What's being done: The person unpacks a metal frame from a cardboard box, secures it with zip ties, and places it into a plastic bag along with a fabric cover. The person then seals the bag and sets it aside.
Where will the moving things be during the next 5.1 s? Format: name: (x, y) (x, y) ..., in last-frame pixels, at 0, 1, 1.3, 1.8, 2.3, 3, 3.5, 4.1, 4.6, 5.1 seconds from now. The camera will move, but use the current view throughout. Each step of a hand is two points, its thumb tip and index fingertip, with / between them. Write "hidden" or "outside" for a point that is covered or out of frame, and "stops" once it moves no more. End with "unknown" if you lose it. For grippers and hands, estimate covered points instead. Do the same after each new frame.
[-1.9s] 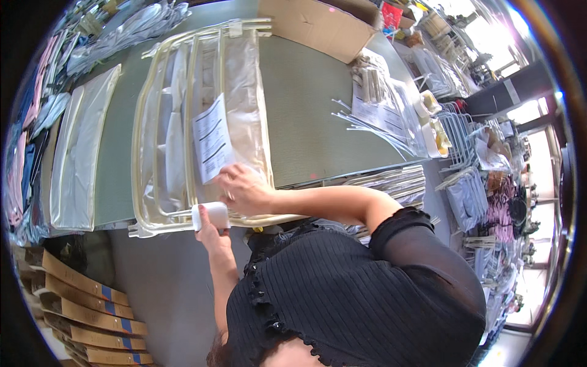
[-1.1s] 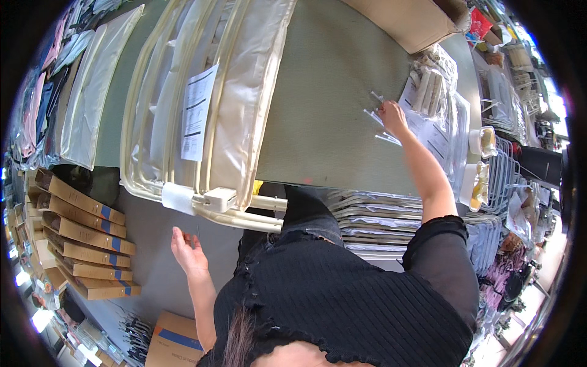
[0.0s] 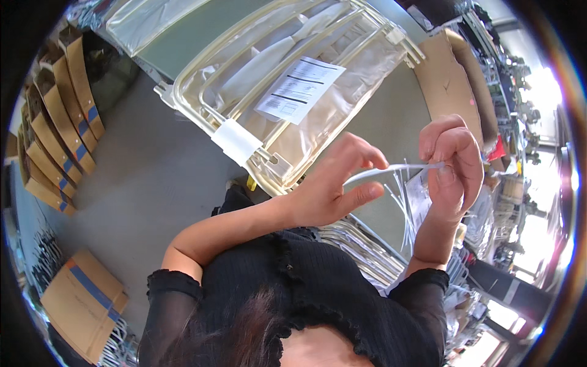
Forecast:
cream folded metal frame: (277, 83) (277, 83) (277, 83) (277, 83) (277, 83) (277, 83) (277, 83) (277, 83) (277, 83) (287, 60)
printed instruction sheet: (300, 89) (300, 89) (300, 89) (300, 89) (300, 89) (300, 89) (300, 89) (300, 89) (300, 89) (304, 74)
white zip tie: (404, 167) (280, 106) (316, 84) (309, 110) (297, 139) (307, 145) (284, 144) (254, 174) (386, 141) (389, 132)
left hand: (369, 183)/(375, 152) (241, 169)/(253, 180) (223, 167)/(235, 170) (239, 160)/(251, 158) (245, 146)/(259, 143) (239, 158)/(249, 156) (231, 162)/(241, 163) (236, 165)/(245, 167) (212, 148)/(223, 157) (178, 73)/(170, 72)
right hand: (425, 168)/(425, 156) (258, 130)/(253, 128) (296, 93)/(294, 90) (268, 127)/(263, 121) (274, 139)/(271, 139) (293, 122)/(279, 121) (274, 133)/(263, 136) (268, 137)/(258, 134) (382, 139)/(393, 137) (304, 81)/(307, 87)

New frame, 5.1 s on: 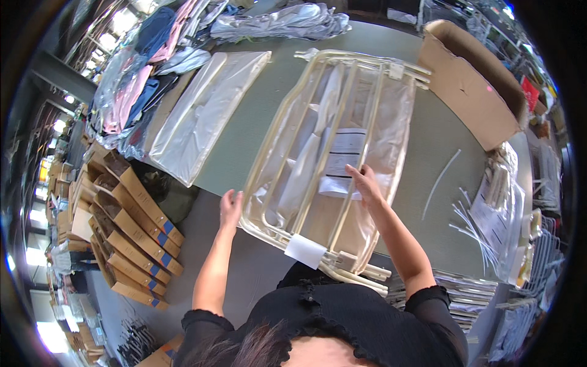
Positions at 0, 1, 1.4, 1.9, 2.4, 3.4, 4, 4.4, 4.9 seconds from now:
cream folded metal frame: (326, 151) (323, 144) (331, 142) (321, 143) (311, 140) (313, 153) (307, 150) (302, 176) (302, 176)
printed instruction sheet: (344, 162) (358, 160) (369, 159) (354, 155) (351, 151) (351, 164) (340, 175) (338, 178) (327, 183)
cream fabric cover: (381, 156) (321, 163) (250, 126) (205, 124) (190, 136) stops
left hand: (240, 193)/(232, 191) (273, 179)/(281, 177) (215, 144)/(219, 143) (145, 149)/(148, 154) (176, 146)/(180, 140) (263, 173)/(266, 171) (265, 171)/(262, 169) (238, 174)/(225, 160) (231, 192)/(226, 180)
right hand: (348, 167)/(353, 167) (374, 174)/(376, 167) (387, 175)/(384, 165) (372, 170)/(370, 161) (372, 167)/(370, 158) (359, 174)/(372, 167) (321, 201)/(326, 195) (321, 216)/(328, 195) (426, 192)/(432, 199)

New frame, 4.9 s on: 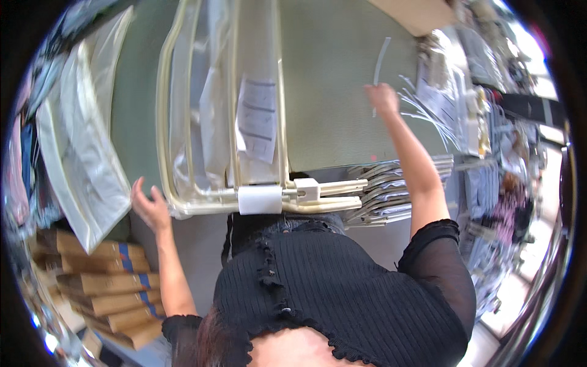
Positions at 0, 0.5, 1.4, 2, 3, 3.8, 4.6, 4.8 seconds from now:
white foam sleeve: (260, 199) (258, 201) (241, 217) stops
white zip tie: (378, 73) (371, 79) (280, 106) (239, 123) (240, 191) (241, 220) (254, 178) (252, 180)
left hand: (154, 188)/(141, 179) (239, 213)/(248, 205) (271, 181)/(273, 171) (280, 196)/(276, 184) (273, 219)/(277, 218) (270, 217)/(268, 214) (282, 219)/(283, 216) (279, 222)/(279, 223)
right hand: (365, 89)/(373, 95) (336, 93)/(338, 90) (269, 172)/(270, 164) (276, 164)/(271, 154) (257, 177)/(258, 175) (265, 195)/(255, 194) (254, 136)/(270, 128) (256, 136)/(271, 128)

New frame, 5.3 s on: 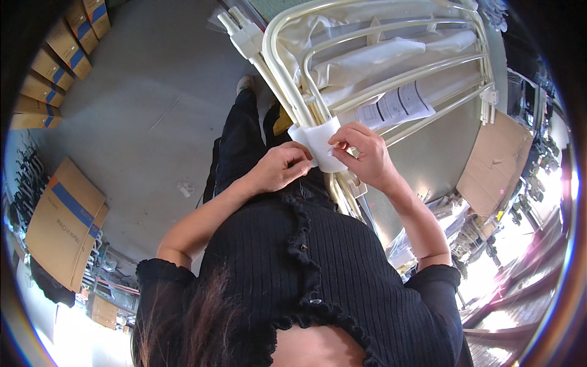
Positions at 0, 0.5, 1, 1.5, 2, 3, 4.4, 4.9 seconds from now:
white zip tie: (326, 152) (320, 155) (322, 150) (324, 151) (324, 151) (325, 154) (354, 151) (353, 158)
left hand: (309, 167)/(305, 166) (306, 158)/(309, 153) (306, 157)/(309, 154) (310, 156)/(313, 154) (311, 155)/(313, 153) (315, 160)/(315, 157) (308, 156)/(304, 154) (308, 158)/(308, 166)
right hand: (335, 150)/(337, 144) (333, 155)/(334, 147) (332, 153)/(334, 148) (331, 153)/(334, 147) (333, 155)/(336, 148) (333, 155)/(335, 149) (322, 150)/(322, 144) (320, 151)/(331, 131)

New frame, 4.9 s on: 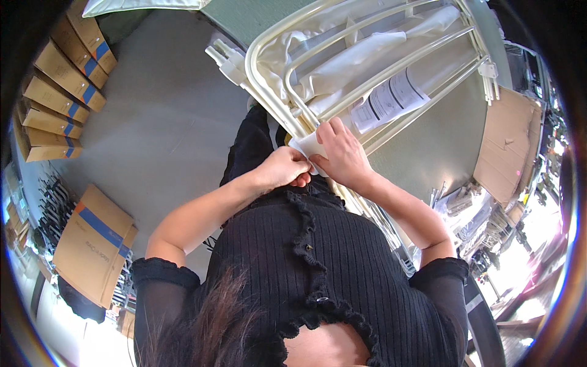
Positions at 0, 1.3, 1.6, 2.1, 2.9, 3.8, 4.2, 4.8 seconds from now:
cream folded metal frame: (367, 78) (367, 78) (406, 56) (366, 52) (410, 103) (448, 141) (441, 127) (443, 130)
white foam sleeve: (309, 149) (310, 142) (298, 134) (316, 24) stops
white zip tie: (309, 162) (352, 237) (352, 237) (352, 237) (352, 237) hidden hidden hidden
left hand: (309, 166)/(310, 174) (282, 150)/(286, 156) (276, 137)/(291, 134) (178, 129)/(200, 122) (220, 74)/(239, 80) (441, 160)/(437, 154) (447, 166)/(441, 155) (506, 164)/(517, 168)
right hand: (317, 158)/(324, 137) (343, 159)/(356, 152) (349, 165)/(319, 152) (451, 110)/(471, 105) (421, 203)/(431, 207) (411, 214)/(414, 213) (405, 217)/(416, 215) (460, 225)/(460, 226)

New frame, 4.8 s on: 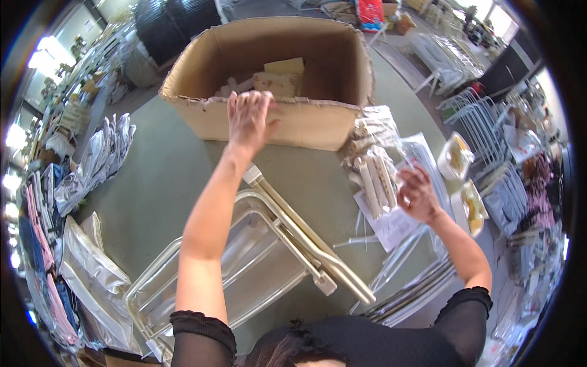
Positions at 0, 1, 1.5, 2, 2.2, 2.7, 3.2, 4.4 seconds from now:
open cardboard box: (271, 83) (256, 121) (264, 104) (287, 170) stops
white foam sleeve: hidden hidden (217, 107) (327, 217) (302, 244) (308, 278) (298, 250) (305, 245)
white foam sleeve: hidden hidden (219, 91) (300, 201) (273, 254) (280, 285) (276, 257) (312, 272)
left hand: (279, 120)/(273, 99) (281, 172)/(276, 160) (278, 145)/(274, 135) (307, 227)/(284, 183) (276, 265)/(265, 231) (300, 284)/(290, 275) (288, 256)/(274, 252) (311, 281)/(299, 262)
right hand: (405, 192)/(407, 191) (224, 140)/(208, 131) (229, 109)/(225, 100) (320, 226)/(309, 207) (310, 266)/(303, 249) (310, 269)/(301, 272) (305, 241)/(316, 234) (307, 286)/(315, 265)

